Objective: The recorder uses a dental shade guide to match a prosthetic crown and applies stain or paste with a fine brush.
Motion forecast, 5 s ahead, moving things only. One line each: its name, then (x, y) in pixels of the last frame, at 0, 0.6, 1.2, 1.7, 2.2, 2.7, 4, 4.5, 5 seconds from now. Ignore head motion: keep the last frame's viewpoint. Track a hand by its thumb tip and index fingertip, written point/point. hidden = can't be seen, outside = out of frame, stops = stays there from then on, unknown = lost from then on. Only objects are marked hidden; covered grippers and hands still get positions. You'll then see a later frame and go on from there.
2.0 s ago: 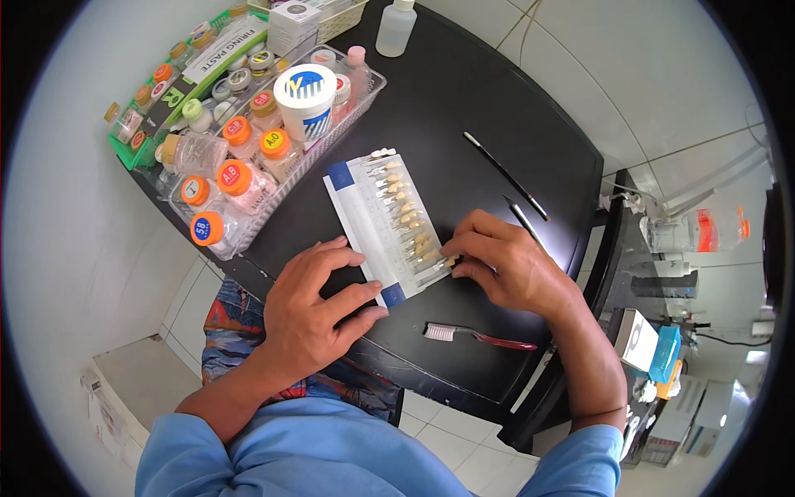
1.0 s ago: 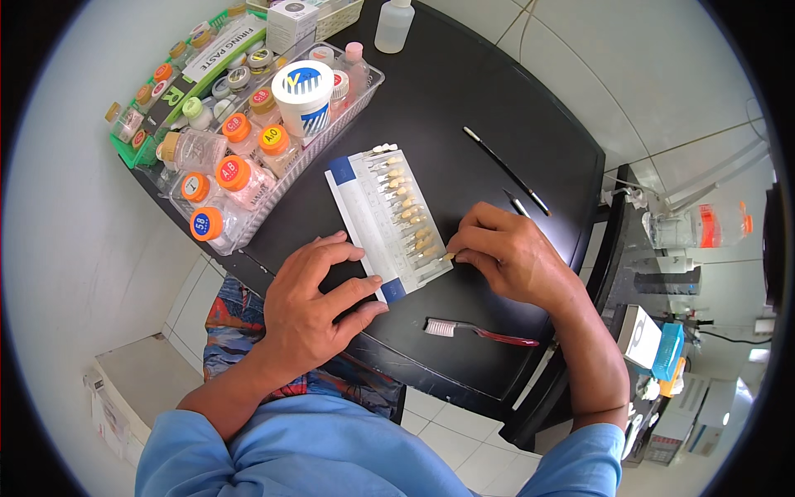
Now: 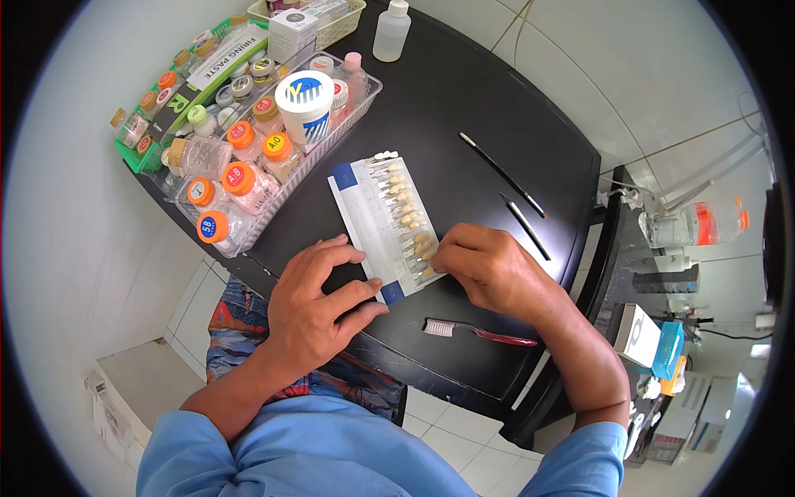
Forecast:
white shade guide with blue corners: (386, 229) (398, 231) (417, 225) (427, 239) (433, 247) (417, 255) (427, 242) (628, 260) (642, 267)
left hand: (378, 310)/(375, 288) (375, 273)/(370, 192) (378, 247)/(351, 171) (379, 264)/(357, 174) (371, 269)/(362, 167) (347, 267)/(358, 216) (350, 243)/(361, 201) (583, 259)/(594, 228) (617, 264)/(624, 238)
right hand: (453, 270)/(443, 265) (444, 286)/(470, 253) (477, 226)/(486, 211) (465, 215)/(454, 230) (461, 225)/(450, 244) (432, 238)/(432, 232) (648, 392)/(658, 375) (632, 420)/(624, 412) (627, 416)/(616, 415)

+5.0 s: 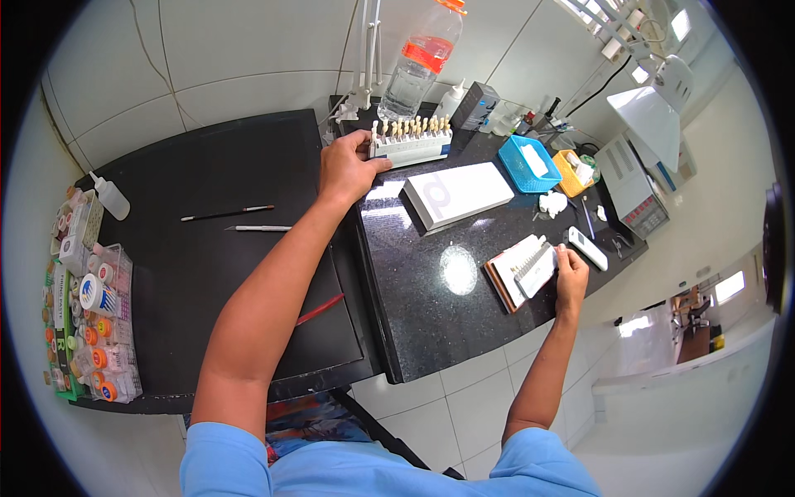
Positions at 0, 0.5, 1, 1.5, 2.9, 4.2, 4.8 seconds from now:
grey VITA shade guide: (535, 267) (542, 268) (581, 272) (212, 295) (197, 329) (188, 341) (186, 344)
red-handled toothbrush: (302, 319) (302, 319) (302, 319) (302, 319) (302, 322) (246, 256) (231, 314)
left hand: (388, 164)/(377, 141) (387, 164)/(369, 134) (346, 193)/(344, 172) (195, 336)/(207, 314) (171, 354)/(182, 347) (218, 379)/(196, 363) (225, 380)/(203, 365)
right hand: (561, 244)/(552, 252) (567, 247)/(556, 254) (604, 262)/(594, 256) (288, 245)/(294, 252) (314, 317)/(311, 292) (237, 241)/(253, 237) (230, 307)/(233, 303)

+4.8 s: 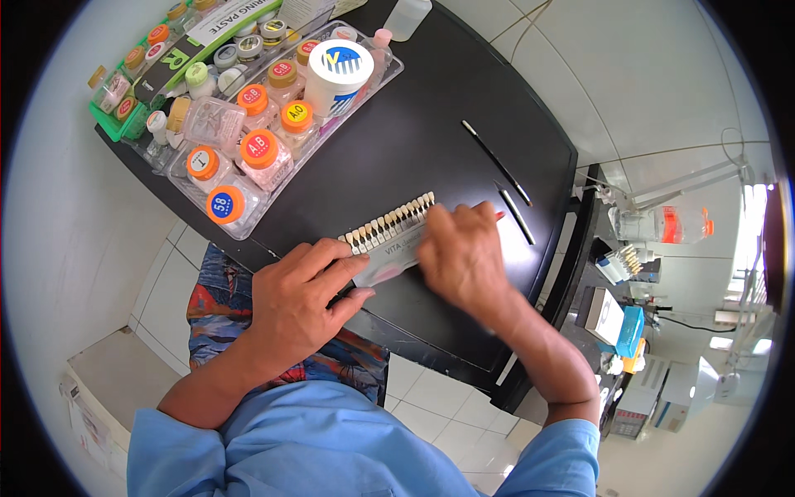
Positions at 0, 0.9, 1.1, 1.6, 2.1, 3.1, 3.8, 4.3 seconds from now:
grey VITA shade guide: (393, 241) (397, 237) (402, 237) (395, 235) (397, 233) (394, 234) (391, 228) (387, 225)
red-handled toothbrush: (435, 246) (432, 254) (507, 202) (449, 247) (484, 219) (462, 229) (495, 244) (464, 261)
left hand: (364, 292)/(363, 263) (361, 291)/(364, 264) (363, 291)/(367, 264) (363, 291)/(361, 265) (363, 291)/(364, 261) (361, 290)/(362, 264) (350, 277)/(331, 222) (348, 271)/(323, 225)
right hand: (428, 233)/(439, 236) (419, 242)/(431, 241) (512, 185)/(519, 196) (447, 225)/(457, 234) (476, 201)/(485, 208) (459, 210)/(470, 217) (506, 218)/(508, 215) (466, 253)/(467, 251)

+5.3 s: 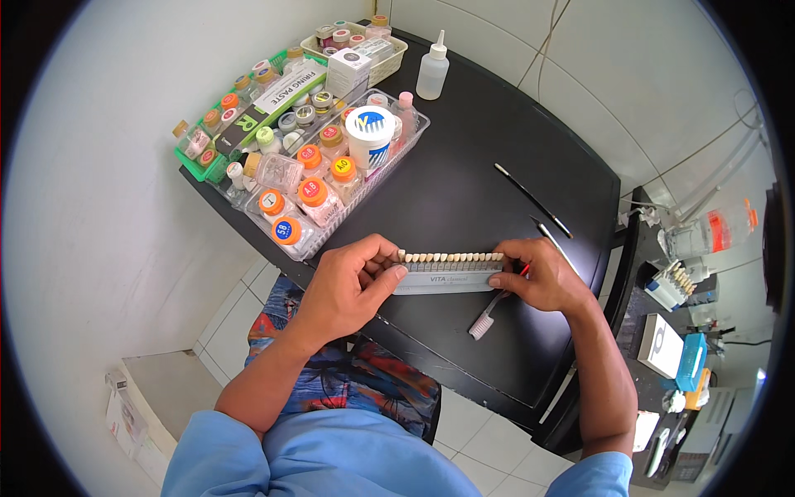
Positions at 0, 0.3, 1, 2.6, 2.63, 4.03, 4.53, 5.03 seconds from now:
grey VITA shade guide: (448, 273) (447, 274) (447, 278) (450, 297) (450, 297) (432, 293) (434, 330) (432, 340)
red-handled toothbrush: (502, 296) (500, 295) (501, 297) (508, 292) (508, 293) (523, 285) (491, 240) (498, 248)
single tooth shade tab: hidden hidden (401, 260) (398, 239) (396, 237) hidden (388, 256) (388, 256)
left hand: (399, 272)/(394, 260) (398, 267)/(394, 269) (396, 264)/(391, 265) (401, 237)/(398, 241) (398, 233)/(395, 238) (403, 275)/(415, 270) (421, 306)/(431, 308) (419, 316)/(435, 309)
right hand: (492, 284)/(494, 271) (491, 284)/(492, 271) (492, 289)/(494, 275) (481, 304)/(490, 290) (481, 305)/(491, 290) (531, 290)/(524, 279) (489, 242)/(492, 256) (485, 242)/(498, 259)

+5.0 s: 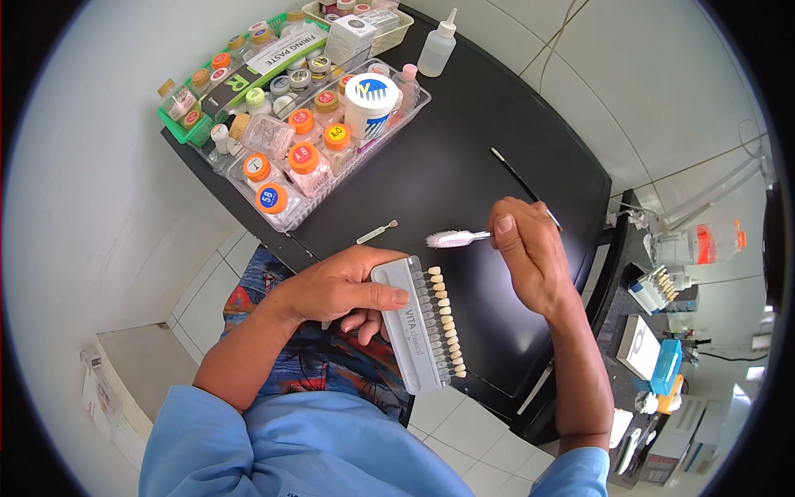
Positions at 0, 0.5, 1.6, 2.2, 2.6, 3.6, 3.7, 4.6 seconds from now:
grey VITA shade guide: (419, 323) (419, 329) (416, 334) (418, 332) (420, 329) (432, 314) (436, 300) (432, 252)
red-handled toothbrush: (493, 234) (489, 231) (465, 259) (482, 240) (487, 238) (509, 222) (497, 228) (499, 232)
left hand: (408, 297)/(423, 291) (408, 303)/(421, 297) (408, 307)/(415, 310) (411, 306)/(416, 308) (412, 305)/(420, 306) (413, 298)/(422, 291) (414, 289)/(427, 272) (406, 264)/(403, 234)
right hand: (481, 226)/(491, 245) (481, 221)/(494, 238) (472, 233)/(486, 249) (479, 222)/(490, 240) (480, 226)/(493, 243) (515, 217)/(516, 218) (505, 230)/(503, 227) (464, 257)/(459, 250)

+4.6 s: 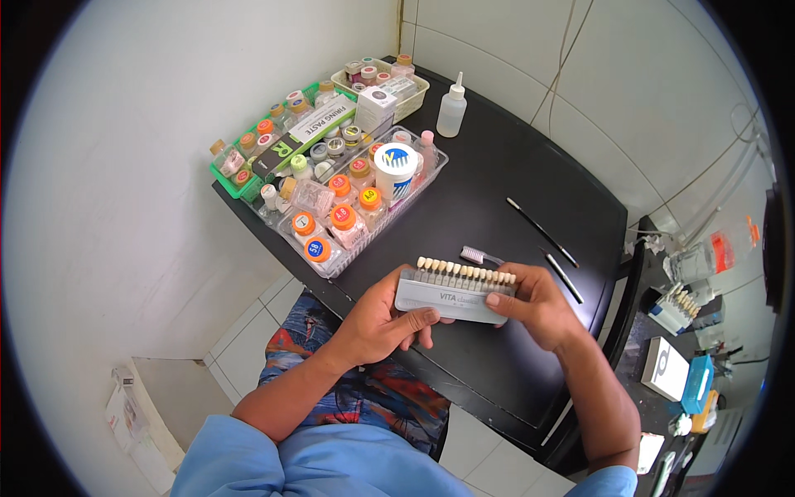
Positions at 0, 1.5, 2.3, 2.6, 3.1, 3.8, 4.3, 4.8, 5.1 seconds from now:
grey VITA shade guide: (456, 293) (463, 331) stops
thin black paintbrush: (543, 231) (543, 231) (543, 231) (547, 241) (564, 229) (611, 236) stops
single tooth shade tab: hidden (500, 229) (526, 227) (525, 227) (525, 231) (526, 243) stops
left hand: (434, 306)/(432, 281) (491, 228)/(492, 227) (521, 233)/(522, 232) (518, 235)/(518, 236) (518, 240)/(517, 239) (518, 250)/(517, 248) stops
right hand: (485, 298)/(482, 293) (495, 336)/(505, 315) (571, 253)/(573, 243) (566, 259)/(567, 253) (582, 257)/(579, 249) (568, 236)/(555, 236) stops

